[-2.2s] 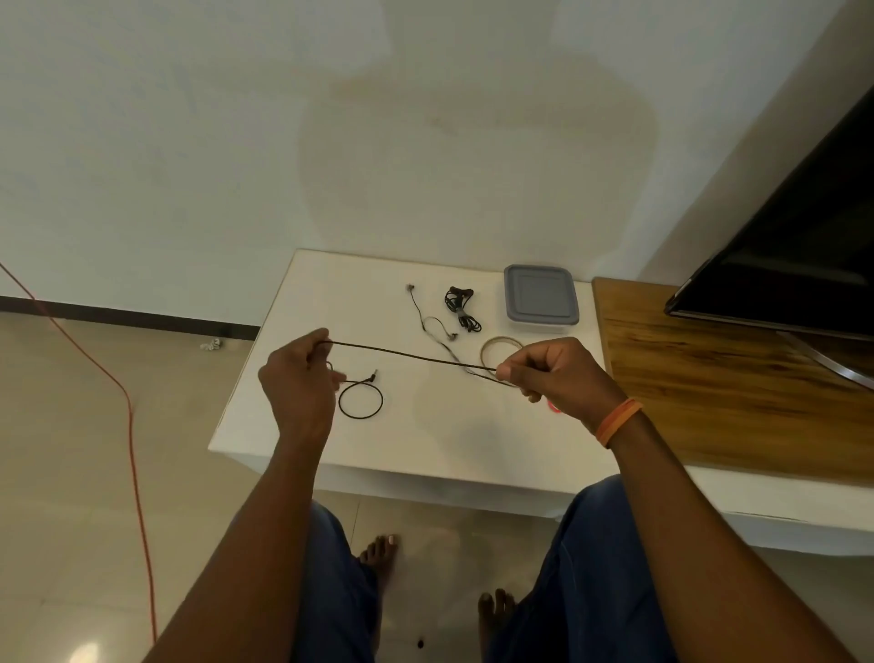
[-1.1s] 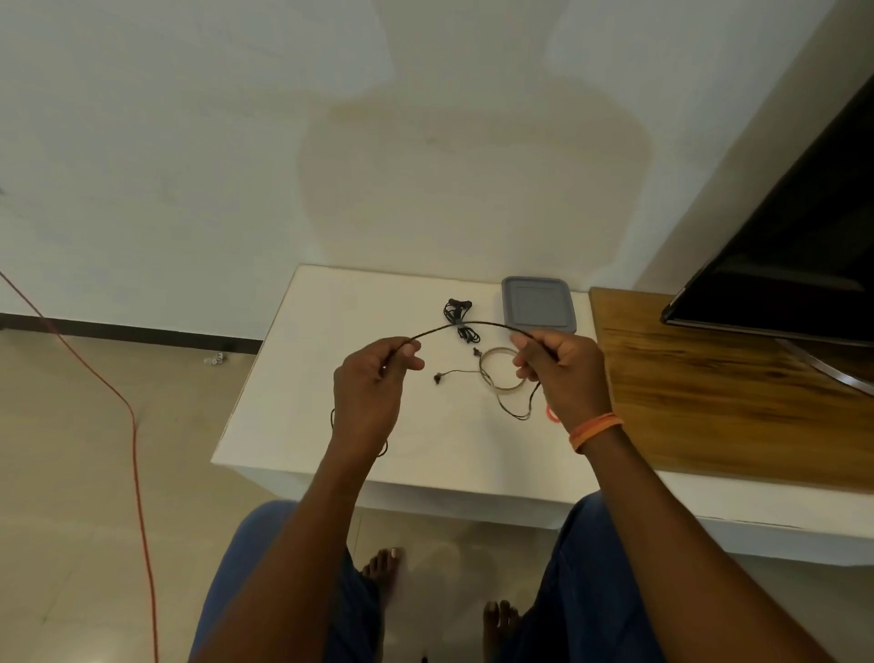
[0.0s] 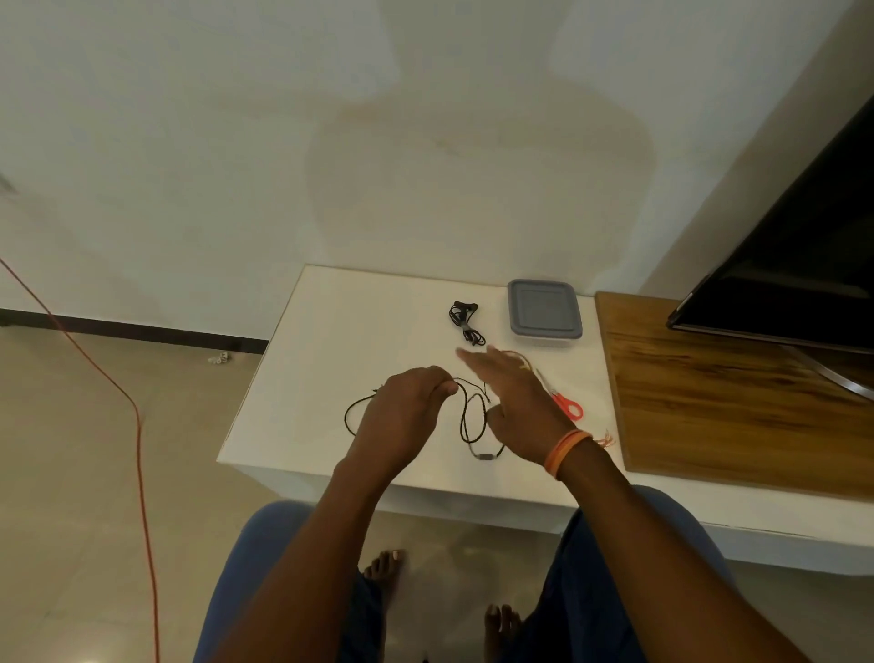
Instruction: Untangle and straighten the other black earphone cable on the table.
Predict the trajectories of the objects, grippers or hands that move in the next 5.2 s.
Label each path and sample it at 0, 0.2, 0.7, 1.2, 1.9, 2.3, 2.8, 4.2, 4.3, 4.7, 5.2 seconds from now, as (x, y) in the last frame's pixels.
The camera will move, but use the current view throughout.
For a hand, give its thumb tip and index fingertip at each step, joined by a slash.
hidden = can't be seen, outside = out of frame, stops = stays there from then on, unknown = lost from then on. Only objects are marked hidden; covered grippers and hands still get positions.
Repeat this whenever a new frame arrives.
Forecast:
black earphones: (464, 396) (471, 405) (456, 382) (473, 384) (465, 383) (474, 389) (464, 395) (444, 423) (447, 419) (462, 410) (440, 412)
left hand: (451, 379)/(450, 392) (442, 371)/(439, 385) (439, 363)/(440, 381) (429, 385)/(417, 403) (444, 389)/(439, 405) (438, 383)/(441, 405) (454, 398)/(447, 430) (392, 378)/(395, 338) (408, 375)/(420, 351) (454, 371)/(485, 441) (455, 362)/(488, 409)
right hand: (496, 406)/(460, 351) (521, 396)/(487, 363) (471, 398)/(481, 323) (559, 345)/(547, 346) (489, 374)/(478, 378) (522, 372)/(521, 330) (490, 353)/(477, 363) (424, 428)/(414, 424) (429, 425)/(416, 422) (455, 414)/(451, 411) (470, 391)/(457, 390)

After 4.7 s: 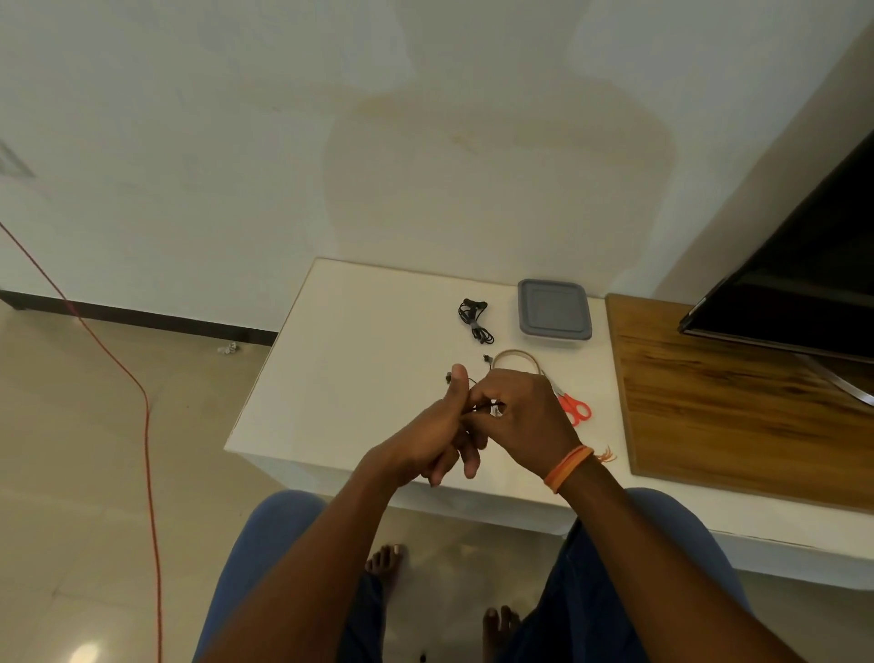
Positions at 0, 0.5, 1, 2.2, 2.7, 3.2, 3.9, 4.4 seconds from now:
black earphones: (471, 407) (449, 408) (447, 406) (449, 408) (447, 407) (456, 411) (458, 449) (428, 410)
left hand: (464, 367)/(493, 439) (466, 358)/(498, 406) (443, 363)/(440, 352) (427, 340)/(453, 332) (443, 379)/(402, 351) (465, 436)/(487, 419) (476, 369)/(527, 406) (421, 362)/(431, 345)
right hand: (463, 411)/(460, 408) (479, 388)/(466, 387) (448, 428)/(442, 447) (446, 398)/(447, 401) (448, 421)/(446, 427) (478, 411)/(474, 415) (479, 397)/(473, 412) (439, 437)/(436, 452)

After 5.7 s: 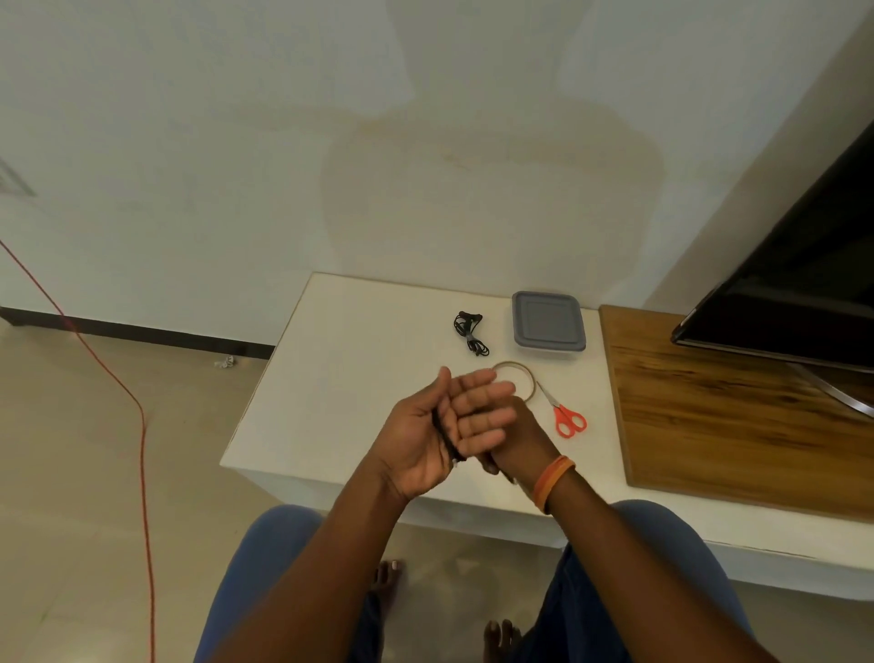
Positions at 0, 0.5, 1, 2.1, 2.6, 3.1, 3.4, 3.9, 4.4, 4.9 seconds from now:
black earphones: (447, 437) (416, 413) (448, 480) (464, 475) (458, 464) (446, 447) (431, 433) (444, 445) (457, 427) (441, 449)
left hand: (453, 374)/(506, 383) (389, 362)/(406, 357) (471, 397)/(492, 460) (514, 448)/(536, 476) (474, 394)/(515, 441) (433, 378)/(486, 410) (422, 368)/(460, 383) (470, 403)/(481, 428) (497, 428)/(488, 466) (480, 416)/(480, 469)
right hand: (474, 412)/(464, 430) (434, 440)/(441, 464) (469, 432)/(471, 444) (470, 414)/(475, 403) (493, 383)/(499, 390) (457, 439)/(444, 440) (446, 445)/(448, 456) (497, 395)/(496, 398) (464, 406)/(463, 422) (459, 416)/(453, 418)

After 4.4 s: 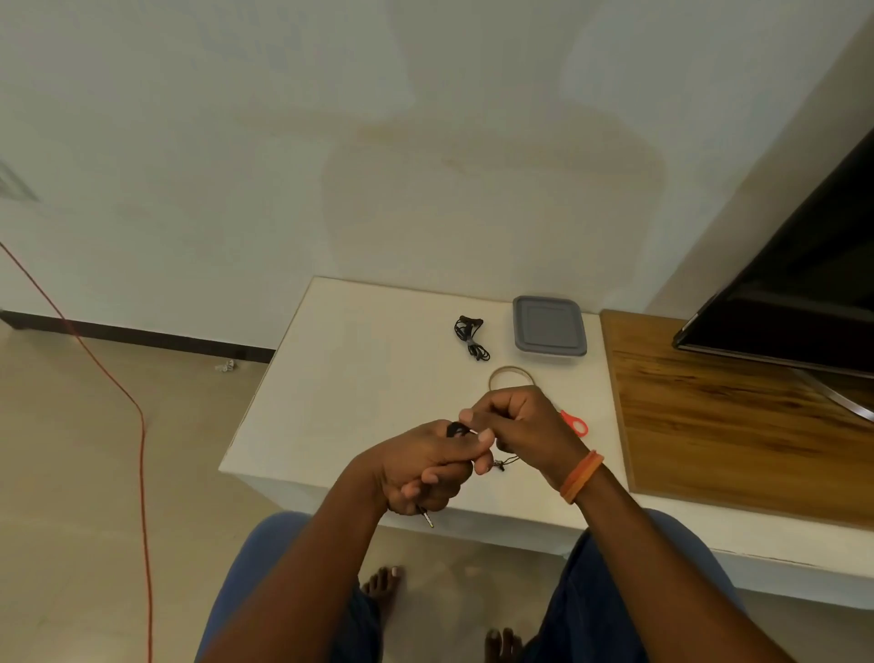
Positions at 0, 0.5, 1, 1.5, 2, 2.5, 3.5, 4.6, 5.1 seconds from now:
black earphones: (457, 433) (441, 455) (441, 471) (454, 442) (413, 388) (452, 424) (464, 467) (439, 451) (450, 453)
left hand: (498, 434)/(488, 472) (480, 422)/(480, 476) (488, 418)/(507, 486) (488, 408)/(517, 391) (433, 374)/(450, 372) (459, 436)/(466, 447) (497, 419)/(496, 484) (458, 378)/(451, 434) (470, 382)/(460, 413)
right hand: (465, 411)/(464, 428) (459, 422)/(454, 424) (457, 417)/(453, 432) (472, 417)/(466, 419) (442, 447)/(443, 460) (477, 446)/(463, 446) (478, 426)/(472, 422) (469, 410)/(454, 403) (469, 410)/(456, 396)

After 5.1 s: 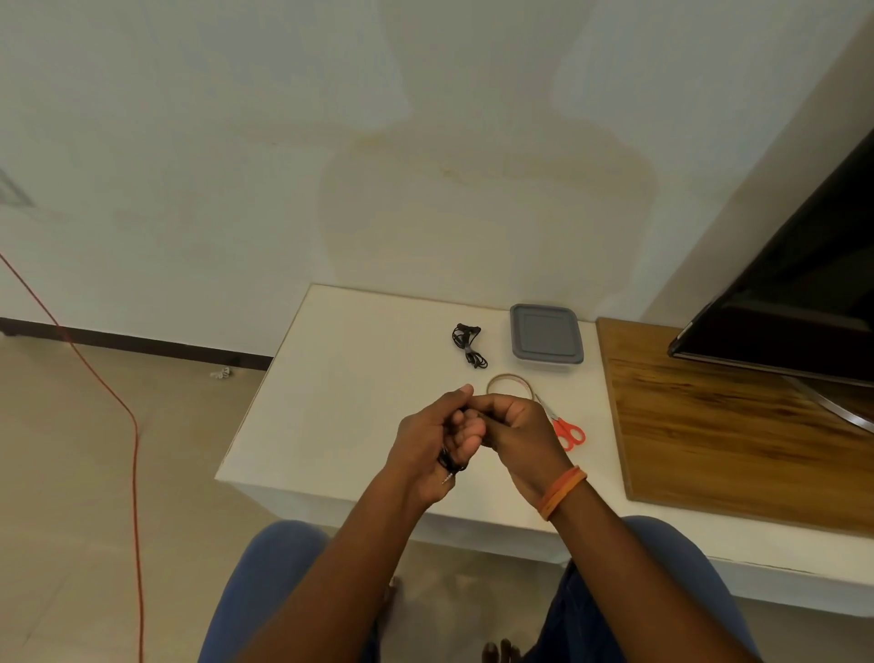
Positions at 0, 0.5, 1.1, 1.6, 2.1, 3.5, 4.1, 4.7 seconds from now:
black earphones: (449, 461) (464, 451) (435, 425) (438, 415) (441, 412) (488, 379) (456, 368) (458, 377)
left hand: (469, 390)/(459, 421) (441, 391)/(467, 412) (418, 391)/(457, 404) (426, 392)/(455, 410) (426, 384)/(455, 398) (452, 373)/(469, 376) (456, 370)/(453, 373) (459, 372)/(470, 368)
right hand: (468, 418)/(455, 404) (459, 421)/(458, 417) (438, 435)/(428, 423) (434, 433)/(423, 438) (440, 422)/(432, 415) (490, 368)/(488, 366) (465, 365)/(461, 360) (464, 379)/(458, 378)

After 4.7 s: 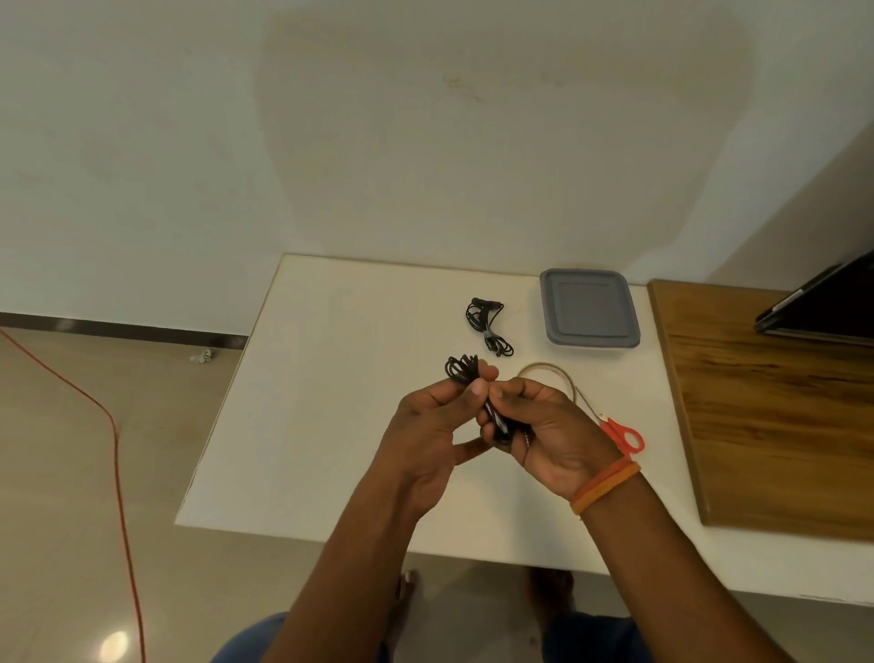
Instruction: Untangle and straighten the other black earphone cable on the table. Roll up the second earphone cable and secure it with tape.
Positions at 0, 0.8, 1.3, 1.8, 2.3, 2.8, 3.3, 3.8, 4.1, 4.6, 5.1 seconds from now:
black earphones: (482, 394) (451, 374) (425, 369) (443, 379) (435, 372) (432, 360) (462, 363) (473, 369) (470, 372) (493, 391) (497, 387)
roll of tape: (546, 388) (546, 388) (546, 388) (544, 391) (525, 386) (491, 410) (493, 418) (497, 414) (496, 409) (526, 433) (526, 403)
left hand: (484, 388)/(498, 375) (456, 376)/(484, 372) (431, 373)/(458, 377) (444, 376)/(468, 390) (445, 387)/(458, 394) (460, 351)/(447, 394) (488, 364)/(482, 403) (492, 371)/(476, 406) (473, 379)/(468, 410) (533, 398)/(506, 429) (560, 424)/(510, 423)
right hand: (491, 397)/(483, 394) (473, 388)/(466, 376) (446, 407)/(437, 374) (563, 394)/(583, 416) (550, 373)/(558, 373) (517, 387)/(527, 374) (524, 381)/(522, 381) (517, 384)/(513, 392) (512, 385)/(506, 395) (572, 374)/(554, 380) (569, 370)/(556, 372)

